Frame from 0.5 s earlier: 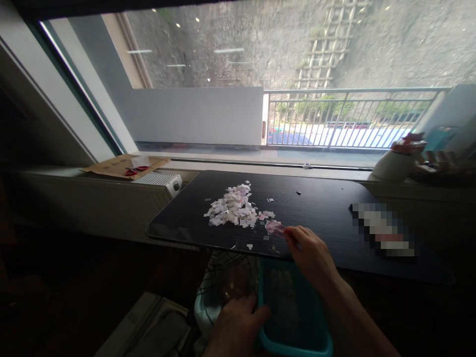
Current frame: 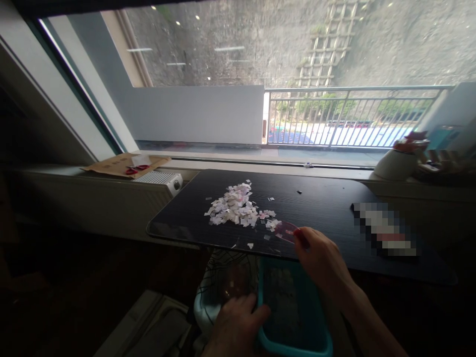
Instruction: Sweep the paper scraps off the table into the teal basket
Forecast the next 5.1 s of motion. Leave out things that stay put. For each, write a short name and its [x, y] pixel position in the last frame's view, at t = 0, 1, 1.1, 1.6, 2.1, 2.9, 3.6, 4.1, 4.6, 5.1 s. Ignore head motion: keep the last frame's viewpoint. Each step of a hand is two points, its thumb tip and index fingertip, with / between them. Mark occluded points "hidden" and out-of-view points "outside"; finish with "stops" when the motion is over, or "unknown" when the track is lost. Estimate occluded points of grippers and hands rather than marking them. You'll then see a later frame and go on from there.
translucent pink plastic scraper: [286, 232] [281, 231] [280, 234] [276, 236] [281, 231] [288, 231] [283, 234] [281, 236] [293, 231] [289, 231]
right hand: [297, 237]/[293, 237] [294, 238]/[290, 238] [292, 240]/[287, 238] [287, 245]/[284, 247] [292, 239]/[290, 240] [299, 235]/[296, 235] [298, 241]/[293, 240] [293, 244]/[289, 244] [305, 240]/[302, 240] [299, 237]/[294, 236]

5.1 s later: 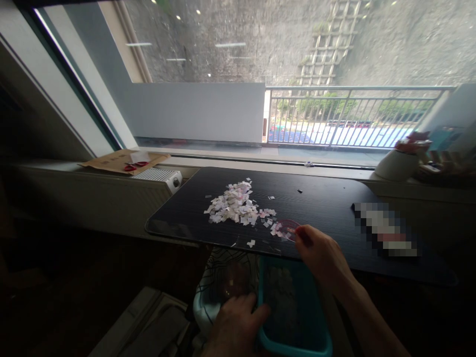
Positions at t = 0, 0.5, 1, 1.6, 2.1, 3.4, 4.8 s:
teal plastic basket: [292, 304] [291, 304] [292, 304] [292, 304] [292, 305] [291, 304] [301, 312]
translucent pink plastic scraper: [289, 230] [288, 232] [277, 235] [288, 232] [277, 243] [271, 232] [270, 247]
left hand: [265, 353]/[266, 319] [264, 350]/[267, 317] [265, 351]/[267, 317] [266, 353]/[267, 319] [266, 352]/[268, 319] [269, 356]/[269, 318] outside/[276, 325]
right hand: [299, 236]/[294, 235] [300, 239]/[297, 238] [292, 241]/[288, 242] [298, 241]/[294, 240] [289, 250]/[285, 250] [282, 241]/[279, 242] [284, 253]/[281, 255]

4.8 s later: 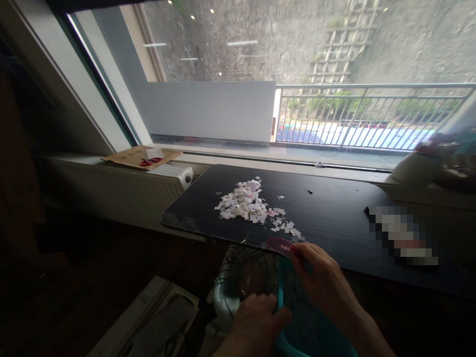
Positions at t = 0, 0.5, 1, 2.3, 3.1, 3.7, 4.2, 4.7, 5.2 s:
teal plastic basket: [309, 313] [308, 314] [295, 303] [301, 311] [301, 306] [314, 311] [299, 310] [295, 305] [279, 297]
translucent pink plastic scraper: [280, 246] [276, 248] [314, 240] [285, 254] [306, 237] [298, 243] [276, 247] [311, 235] [310, 240]
left hand: outside/[283, 324] outside/[283, 323] [275, 343]/[268, 311] [281, 354]/[277, 316] [273, 340]/[271, 318] [278, 333]/[277, 329] [271, 352]/[261, 328] [263, 332]/[258, 327] [251, 331]/[244, 321]
right hand: [294, 253]/[291, 255] [290, 254]/[286, 257] [329, 251]/[324, 249] [302, 264]/[296, 265] [319, 248]/[314, 247] [315, 251]/[309, 252] [293, 254]/[287, 255] [326, 244]/[320, 243] [325, 247]/[319, 247]

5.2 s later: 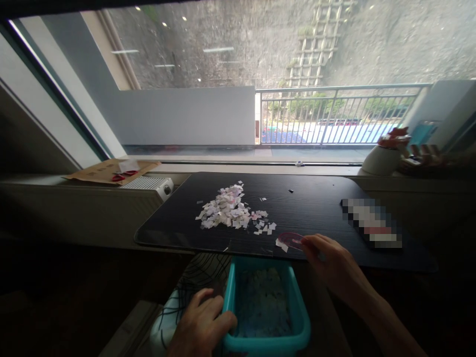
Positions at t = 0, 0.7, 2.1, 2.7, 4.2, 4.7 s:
teal plastic basket: [266, 302] [281, 311] [286, 314] [283, 310] stops
translucent pink plastic scraper: [292, 240] [292, 235] [296, 254] [296, 245] [296, 259] [284, 235]
small bunch of white paper scraps: [275, 238] [278, 241] [280, 248] [260, 230] stops
left hand: [239, 345]/[231, 336] [244, 348]/[240, 342] [254, 350]/[248, 342] [250, 345]/[247, 335] stops
right hand: [306, 244]/[301, 245] [303, 237]/[297, 238] [310, 255]/[304, 260] [310, 250]/[304, 251] [314, 266]/[309, 270] [297, 240]/[291, 240]

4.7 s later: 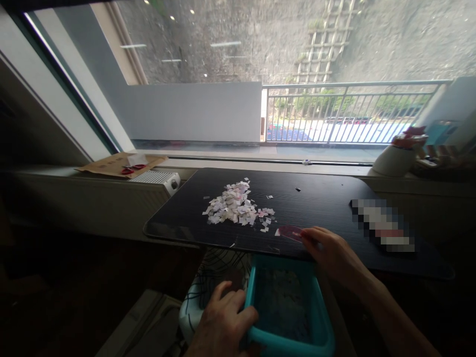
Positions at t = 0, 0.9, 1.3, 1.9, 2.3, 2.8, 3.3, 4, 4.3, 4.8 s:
teal plastic basket: [287, 305] [287, 306] [286, 306] [287, 306] [288, 305] [286, 305] [285, 305] [286, 304] [279, 300] [276, 299]
translucent pink plastic scraper: [290, 233] [281, 229] [279, 228] [288, 235] [281, 229] [280, 222] [289, 229] [287, 230] [275, 252] [281, 236]
small bunch of white paper scraps: [266, 225] [265, 226] [266, 226] [265, 224] [266, 225] [266, 224] [272, 231] [269, 240] [263, 252] hidden
left hand: [258, 339]/[253, 327] [257, 342]/[250, 326] [257, 344]/[250, 327] [261, 342]/[250, 328] [260, 342]/[251, 325] [258, 339]/[250, 324] [256, 343]/[251, 325] [258, 341]/[251, 328] [248, 329]/[247, 323] [242, 332]/[244, 324]
right hand: [304, 238]/[298, 238] [296, 235]/[290, 235] [291, 232]/[286, 233] [302, 245]/[296, 244] [293, 237]/[290, 240] [291, 228]/[287, 229] [299, 236]/[297, 240] [301, 238]/[295, 239] [291, 254]/[285, 259] [295, 241]/[288, 243]

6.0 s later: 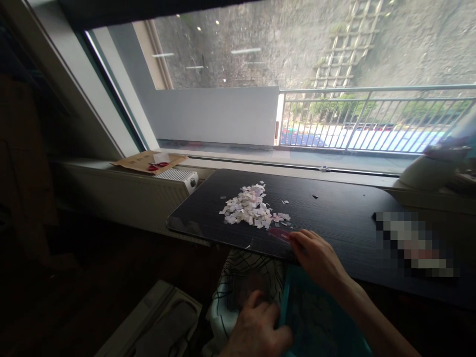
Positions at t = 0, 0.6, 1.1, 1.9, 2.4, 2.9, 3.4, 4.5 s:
teal plastic basket: [320, 316] [320, 316] [321, 316] [316, 321] [306, 317] [305, 311] stops
translucent pink plastic scraper: [280, 235] [277, 231] [276, 231] [273, 247] [260, 249] [293, 223] [286, 223] [288, 232]
left hand: [286, 335]/[280, 338] [285, 336]/[279, 336] [286, 338]/[280, 336] [287, 342]/[280, 337] outside/[271, 332] [276, 333]/[269, 329] [268, 327]/[266, 328] [278, 350]/[269, 327]
right hand: [294, 239]/[289, 240] [290, 236]/[286, 238] [290, 238]/[285, 238] [288, 251]/[282, 254] [275, 252]/[269, 257] [308, 228]/[301, 227] [301, 229]/[294, 229] [302, 239]/[296, 238]

